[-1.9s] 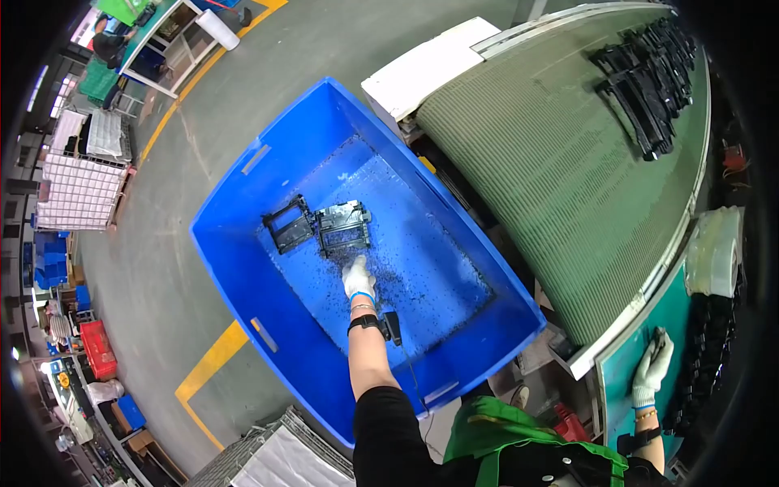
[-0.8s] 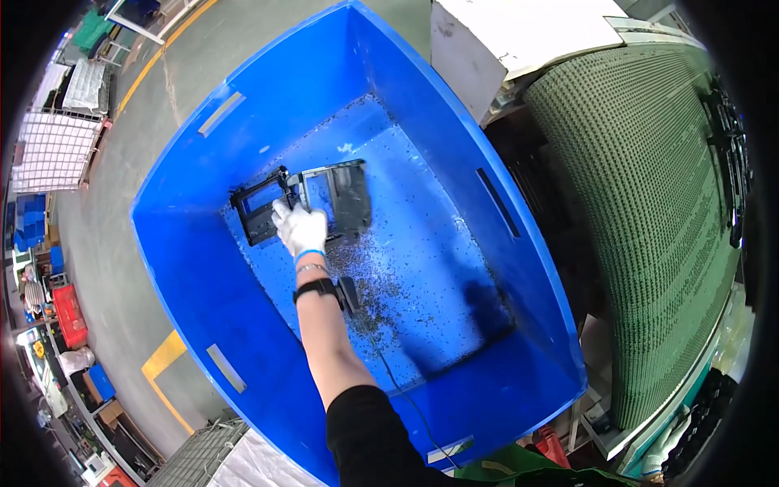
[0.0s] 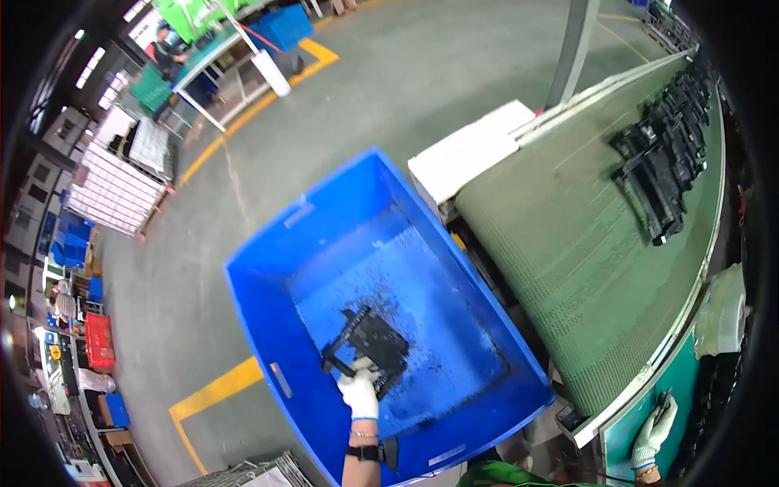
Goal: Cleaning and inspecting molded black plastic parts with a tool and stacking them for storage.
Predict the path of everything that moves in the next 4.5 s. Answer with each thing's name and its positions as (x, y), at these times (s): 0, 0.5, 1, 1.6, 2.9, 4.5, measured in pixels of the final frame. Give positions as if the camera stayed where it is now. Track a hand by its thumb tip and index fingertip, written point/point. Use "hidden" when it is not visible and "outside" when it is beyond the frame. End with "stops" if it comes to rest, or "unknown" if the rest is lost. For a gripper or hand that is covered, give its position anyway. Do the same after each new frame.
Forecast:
metal cutting pliers: (663, 405) (656, 395) (642, 456) hidden outside hidden
black molded plastic frame: (368, 346) (552, 452) outside (632, 453) (671, 410) (663, 392)
black molded plastic frame: (380, 358) (623, 442) outside hidden hidden hidden
left hand: (365, 368)/(367, 358) (513, 455)/(522, 445) outside (620, 438)/(615, 440) (666, 428)/(686, 398) (655, 483)/(667, 473)
right hand: (659, 410)/(668, 394) (640, 409)/(648, 390) (640, 465)/(639, 450) unknown

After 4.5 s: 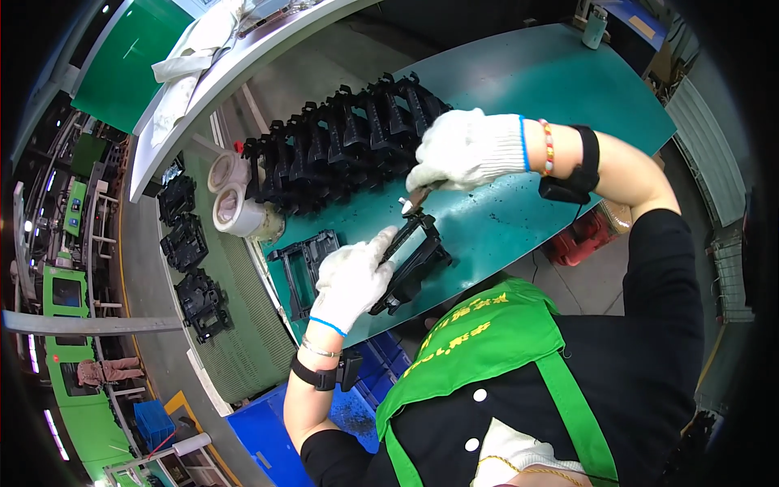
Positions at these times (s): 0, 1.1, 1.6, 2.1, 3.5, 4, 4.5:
metal cutting pliers: (419, 197) (456, 222) (484, 193) (413, 286) (532, 195) (539, 203) (577, 211)
black molded plastic frame: (306, 273) (306, 273) (306, 273) (306, 273) hidden (423, 222) (536, 189)
black molded plastic frame: (408, 262) (377, 231) (380, 238) (398, 249) (535, 165) (544, 165) (571, 176)
left hand: (384, 264)/(389, 230) (356, 262)/(355, 247) (357, 267)/(357, 251) (387, 276)/(375, 259) (353, 249)/(358, 224) (371, 248)/(382, 222) (522, 191)/(523, 167)
right hand: (452, 190)/(424, 185) (448, 241)/(437, 212) (475, 206)/(472, 180) (437, 285)/(423, 273) (521, 210)/(522, 185) (528, 212)/(532, 188) (561, 216)/(570, 199)

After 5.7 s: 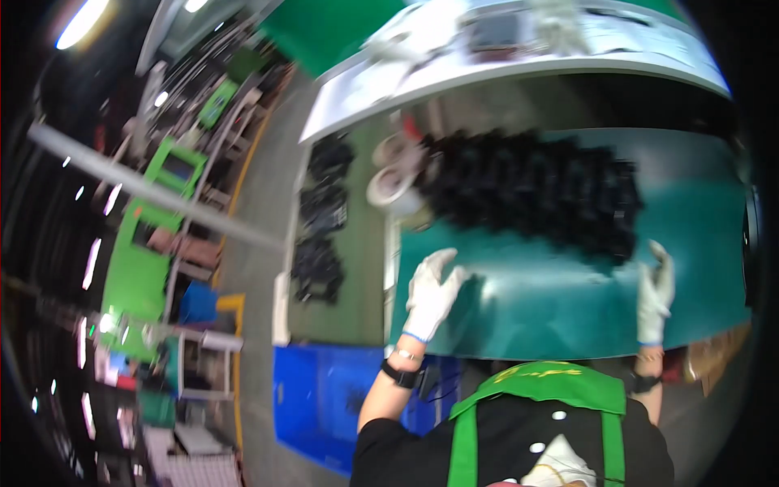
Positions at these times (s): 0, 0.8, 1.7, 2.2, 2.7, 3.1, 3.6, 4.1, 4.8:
metal cutting pliers: (654, 270) (536, 332) (539, 329) (571, 318) (577, 310) (581, 301) (574, 267) (579, 278) (592, 321)
black molded plastic frame: (315, 258) (315, 258) (320, 294) (432, 288) (542, 305) (541, 304) (532, 274) (541, 277) (550, 296)
black molded plastic frame: (319, 282) (315, 287) (361, 290) (479, 287) stops
left hand: (455, 273)/(446, 254) (324, 300)/(312, 307) (327, 316)/(333, 305) (413, 317)/(413, 295) (514, 315)/(518, 301) (517, 312)/(522, 299) (532, 303)/(529, 282) (546, 310)/(539, 283) (568, 329)/(570, 288)
right hand: (640, 267)/(649, 245) (526, 339)/(525, 326) (533, 334)/(523, 330) (560, 338)/(557, 333) (589, 321)/(590, 301) (593, 314)/(599, 302) (577, 287)/(588, 268) (577, 292)/(589, 275) (585, 325)/(579, 329)

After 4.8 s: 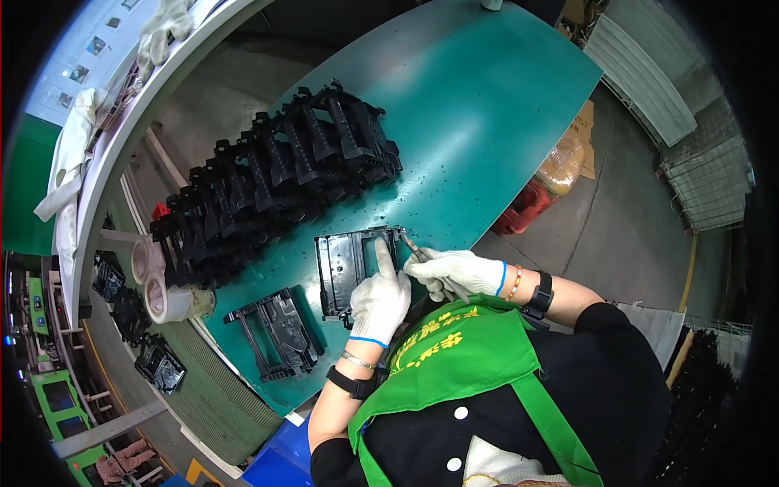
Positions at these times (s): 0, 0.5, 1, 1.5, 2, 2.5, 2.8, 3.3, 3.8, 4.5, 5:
metal cutting pliers: (417, 253) (413, 256) (389, 292) (370, 305) (512, 217) (514, 157) (475, 140) (449, 147) (319, 332) (267, 333) (269, 332)
black molded plastic frame: (357, 270) (359, 276) (358, 262) (365, 264) (456, 209) (476, 138) (436, 123) (398, 128) (410, 119) stops
black molded plastic frame: (275, 334) (275, 334) (287, 333) (298, 333) (308, 332) (426, 134) (383, 120) stops
black molded plastic frame: (162, 368) (162, 368) (162, 368) (162, 368) (162, 368) (162, 368) (162, 368) (162, 368) (162, 368) (164, 395) (147, 400)
left hand: (404, 275)/(374, 241) (406, 277)/(374, 245) (352, 280)/(332, 246) (268, 325)/(243, 311) (305, 347)/(281, 309) (410, 132)/(405, 102) (375, 109)/(372, 101) (337, 239)/(326, 222) (273, 384)/(254, 381) (195, 368)/(182, 366) (172, 375)/(164, 375)
right hand: (413, 264)/(413, 268) (403, 266)/(405, 266) (395, 327)/(370, 291) (392, 313)/(368, 296) (493, 249)/(486, 224) (489, 175)/(493, 151) (453, 157)/(453, 134) (443, 164)/(440, 131) (331, 324)/(308, 324) (277, 326)/(263, 325) (281, 327)/(267, 326)

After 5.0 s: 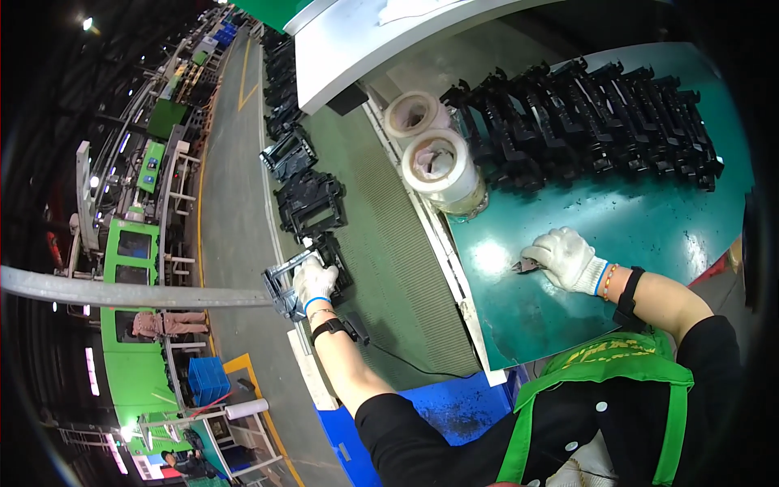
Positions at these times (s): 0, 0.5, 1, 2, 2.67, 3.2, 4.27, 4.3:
metal cutting pliers: (526, 264) (525, 265) (519, 265) (673, 229) (689, 233) (692, 221) (702, 230) (702, 229)
black molded plastic frame: (293, 282) (315, 293) (361, 404) (606, 263) (578, 273) stops
black molded plastic frame: (329, 262) (332, 287) (384, 388) (660, 243) (645, 251) (684, 280) (678, 233) (678, 232)
left hand: (332, 268)/(318, 264) (345, 273)/(318, 272) (389, 379)/(362, 373) (587, 224)/(577, 229) (616, 254)/(603, 231) (648, 260)/(658, 232) (637, 261)/(640, 261) (638, 261)/(641, 261)
right hand: (542, 265)/(530, 256) (542, 265)/(529, 256) (533, 267)/(521, 255) (673, 237)/(659, 218) (695, 247)/(688, 219) (703, 232)/(689, 217) (697, 241)/(709, 212) (696, 240)/(708, 210)

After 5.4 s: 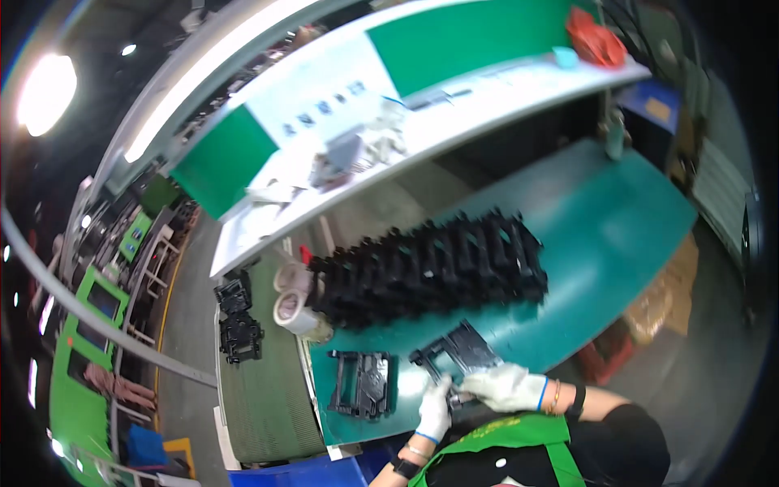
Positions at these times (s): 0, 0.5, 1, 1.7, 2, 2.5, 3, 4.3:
metal cutting pliers: (466, 394) (468, 390) (490, 378) (640, 292) (597, 283) (560, 271) (572, 261) (401, 395)
black molded plastic frame: (360, 384) (366, 378) (383, 380) (577, 257) (541, 252) (536, 248) (536, 241) (536, 241)
black molded plastic frame: (458, 359) (455, 365) (449, 372) (626, 257) (583, 254) (555, 248) (557, 238) (493, 288)
left hand: (443, 376)/(448, 377) (365, 376)/(353, 367) (368, 396)/(355, 369) (569, 263)/(570, 242) (546, 246)/(543, 232) (527, 277)/(525, 249) (536, 293)/(535, 258) (396, 364)/(419, 360)
right hand: (475, 397)/(464, 392) (480, 392)/(462, 388) (494, 396)/(479, 381) (618, 299)/(624, 281) (580, 292)/(584, 273) (554, 286)/(557, 262) (566, 280)/(561, 255) (404, 381)/(393, 397)

